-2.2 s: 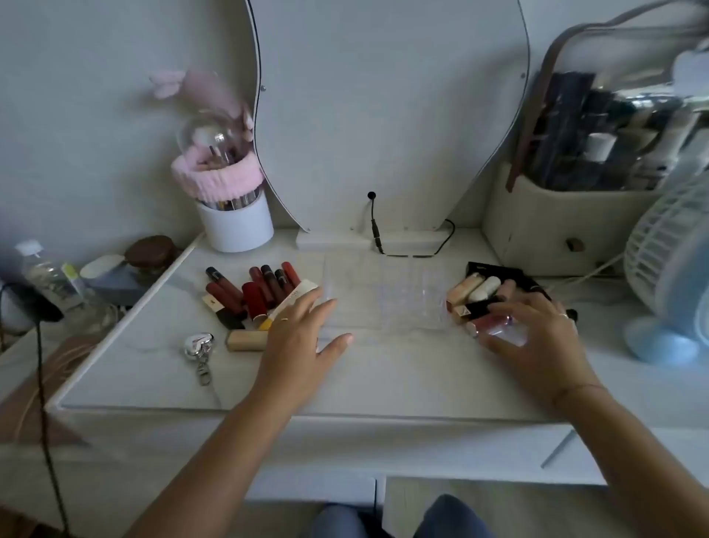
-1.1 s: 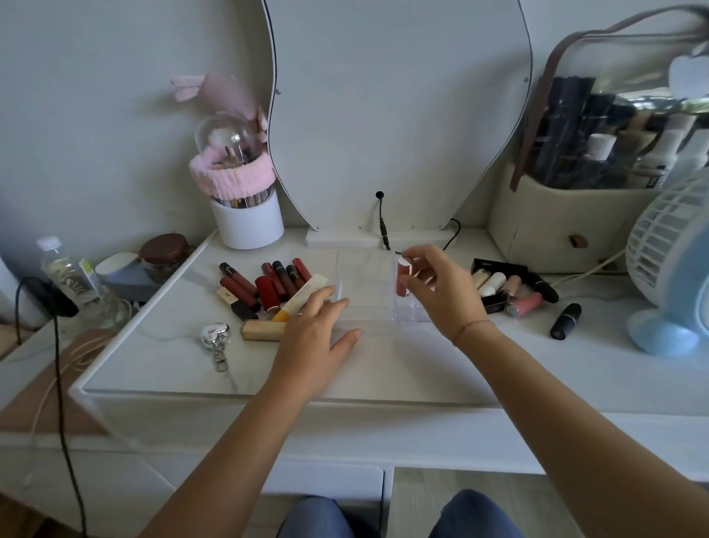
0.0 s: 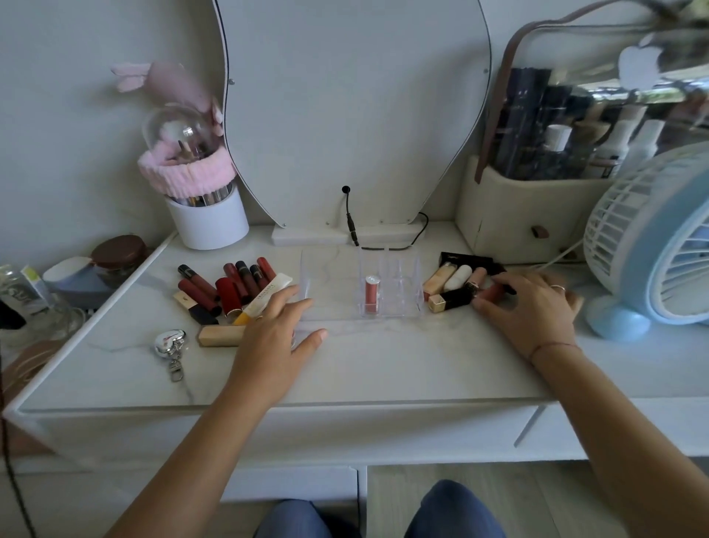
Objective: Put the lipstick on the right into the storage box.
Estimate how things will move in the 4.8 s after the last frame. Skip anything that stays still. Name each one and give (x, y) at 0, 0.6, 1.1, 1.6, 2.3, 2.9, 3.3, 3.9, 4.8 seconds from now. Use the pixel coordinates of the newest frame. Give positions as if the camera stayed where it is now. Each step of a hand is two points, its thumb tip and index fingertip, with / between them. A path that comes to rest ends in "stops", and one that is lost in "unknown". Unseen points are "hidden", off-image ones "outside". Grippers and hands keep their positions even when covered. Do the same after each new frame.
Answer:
coral lip gloss with silver end: (489, 294) (477, 309) (465, 311) (395, 276) (393, 291) stops
black bullet lipstick: (528, 308) (528, 308) (528, 308) (528, 308) (529, 313) (530, 316) (530, 313) (421, 233) (371, 263)
right hand: (477, 299)/(489, 281) (460, 314)/(477, 305) (465, 316)/(467, 296) (396, 267)/(394, 250) (493, 285)/(503, 270) (515, 307)/(544, 284) (512, 310)/(535, 288) (418, 231)/(425, 208) (420, 240)/(420, 226)

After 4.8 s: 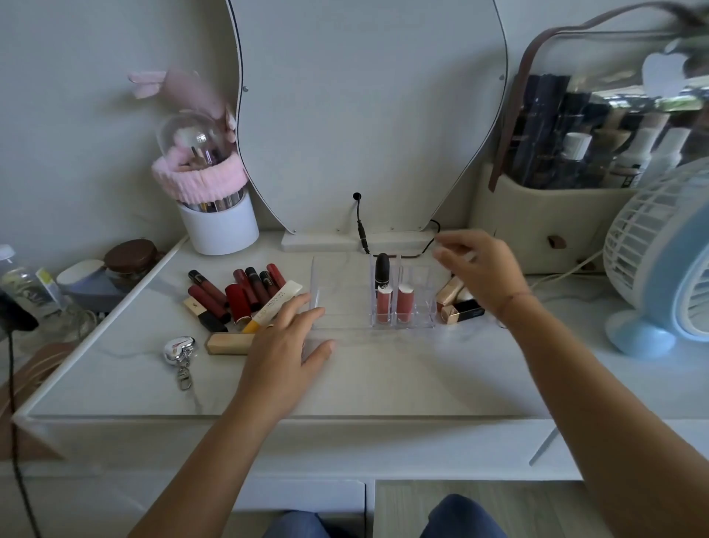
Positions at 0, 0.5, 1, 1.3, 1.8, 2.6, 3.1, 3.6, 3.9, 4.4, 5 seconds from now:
slim nude pink lip gloss: hidden (490, 288) (481, 292) (475, 296) (482, 292) (428, 290) (428, 304) stops
black and gold square lipstick: (462, 312) (462, 312) (462, 312) (462, 312) (462, 312) (462, 312) (462, 312) (465, 320) (473, 310) (411, 256) (404, 275)
right hand: (433, 249)/(433, 235) (486, 284)/(487, 273) (476, 293)/(487, 283) (482, 301)/(478, 279) (487, 298)/(486, 290) (428, 281)/(419, 265) (456, 313)/(451, 287) (467, 329)/(465, 316) (470, 310)/(468, 299) (415, 246)/(409, 228) (431, 263)/(427, 244)

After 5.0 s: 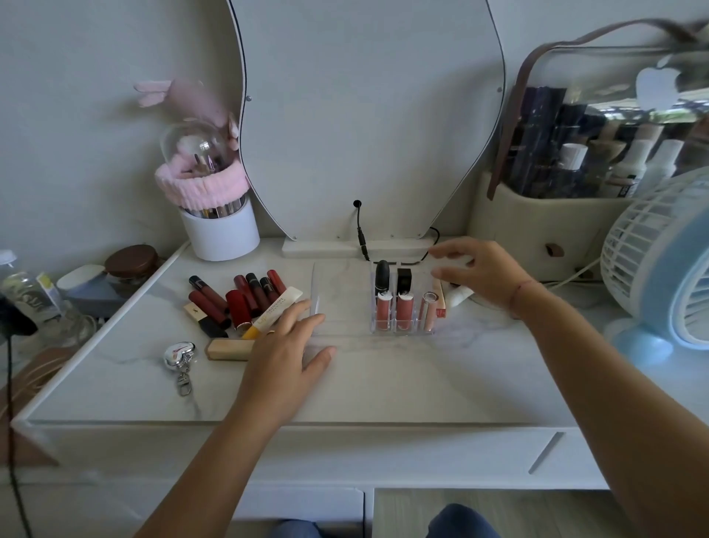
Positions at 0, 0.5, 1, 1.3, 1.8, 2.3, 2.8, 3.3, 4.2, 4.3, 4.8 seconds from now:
peach tube with gold cap: (439, 297) (439, 295) (465, 310) (468, 305) (428, 241) (422, 275) (425, 266) stops
white rounded lipstick: (459, 295) (459, 295) (459, 295) (459, 295) (459, 295) (459, 295) (465, 297) (471, 303) (443, 266) (433, 269) (422, 281)
right hand: (431, 270)/(427, 251) (435, 313)/(426, 271) (458, 340)/(450, 271) (466, 306)/(458, 270) (433, 232)/(423, 208) (427, 262)/(419, 239) (459, 303)/(449, 290) (476, 306)/(471, 292) (447, 257)/(451, 246) (436, 260)/(434, 249) (437, 268)/(439, 257)

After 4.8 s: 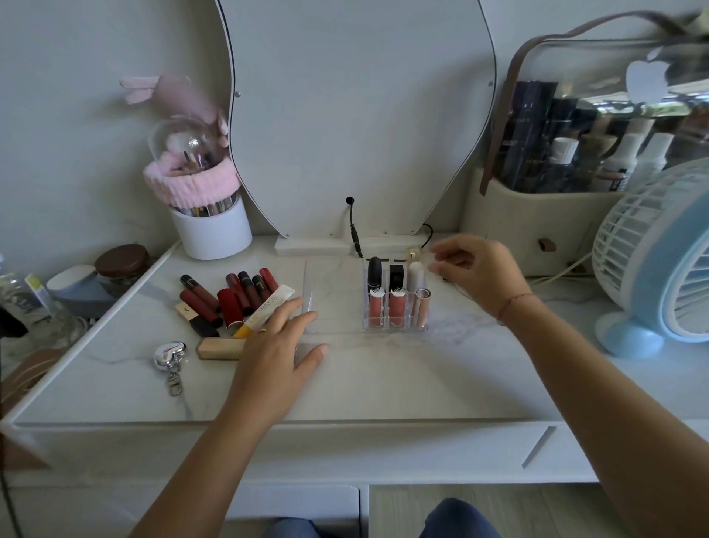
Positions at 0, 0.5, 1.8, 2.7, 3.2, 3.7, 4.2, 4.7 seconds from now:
black bullet lipstick: hidden (514, 292) (386, 248) (385, 263) stops
long black rectangular lipstick: (467, 275) (467, 275) (467, 275) (467, 275) (467, 275) (457, 241) (370, 233) (371, 241)
right hand: (429, 264)/(431, 252) (491, 291)/(508, 282) (389, 239)/(385, 228) (387, 257)/(379, 248) (462, 264)/(459, 251) (458, 250)/(460, 240) (377, 224)/(374, 207) (373, 233)/(361, 215)

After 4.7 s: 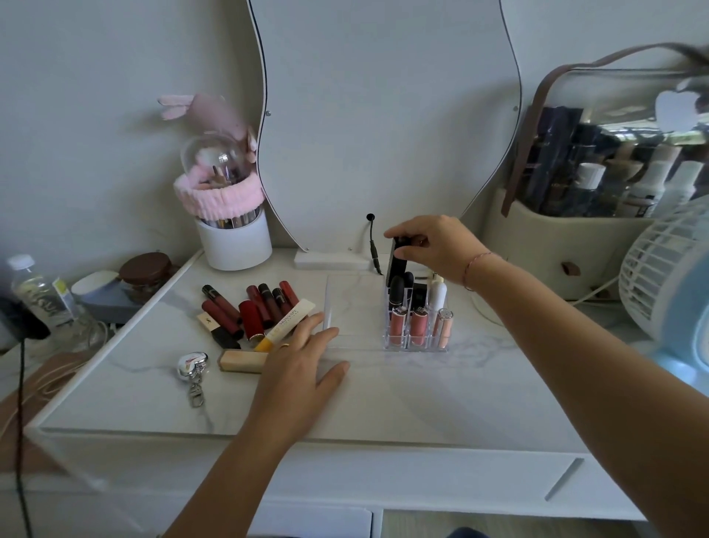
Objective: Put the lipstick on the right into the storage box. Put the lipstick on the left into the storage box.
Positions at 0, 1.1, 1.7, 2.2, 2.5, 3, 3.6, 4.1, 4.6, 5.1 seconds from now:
left hand: (345, 360)/(337, 328) (346, 359)/(337, 327) (391, 252)/(388, 238) (401, 252)/(402, 239) (400, 249)/(400, 236) (403, 251)/(394, 228) (395, 248)/(396, 237) (398, 272)/(399, 249) (388, 274)/(386, 253) (252, 330)/(252, 309)
right hand: (397, 252)/(385, 233) (396, 261)/(390, 241) (407, 279)/(402, 275) (405, 277)/(400, 274) (404, 275)/(399, 272) (406, 277)/(402, 274) (406, 272)/(403, 268) (408, 269)/(405, 264) (408, 267)/(409, 247) (430, 341)/(446, 289)

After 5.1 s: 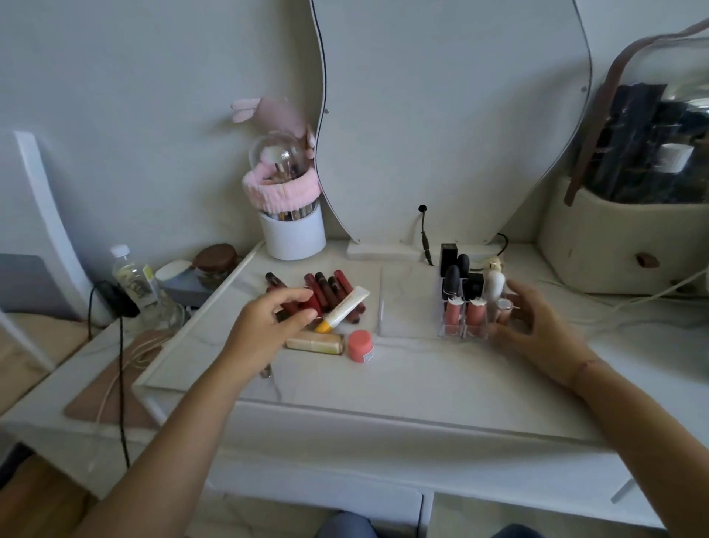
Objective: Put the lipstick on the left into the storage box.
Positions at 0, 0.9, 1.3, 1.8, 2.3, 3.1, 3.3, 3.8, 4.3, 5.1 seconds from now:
gold rectangular lipstick: (315, 342) (325, 312) (321, 343) (327, 341) stops
long dark red lip tube: (285, 302) (285, 302) (285, 302) (284, 302) (287, 290) (391, 272) stops
left hand: (314, 312)/(314, 293) (319, 312)/(321, 296) (315, 350)/(307, 341) (306, 308)/(283, 298) (289, 281)/(277, 262) (398, 262)/(400, 242) (397, 264)/(395, 243) (325, 251)/(318, 242) (294, 270)/(275, 272) (286, 258)/(280, 251)

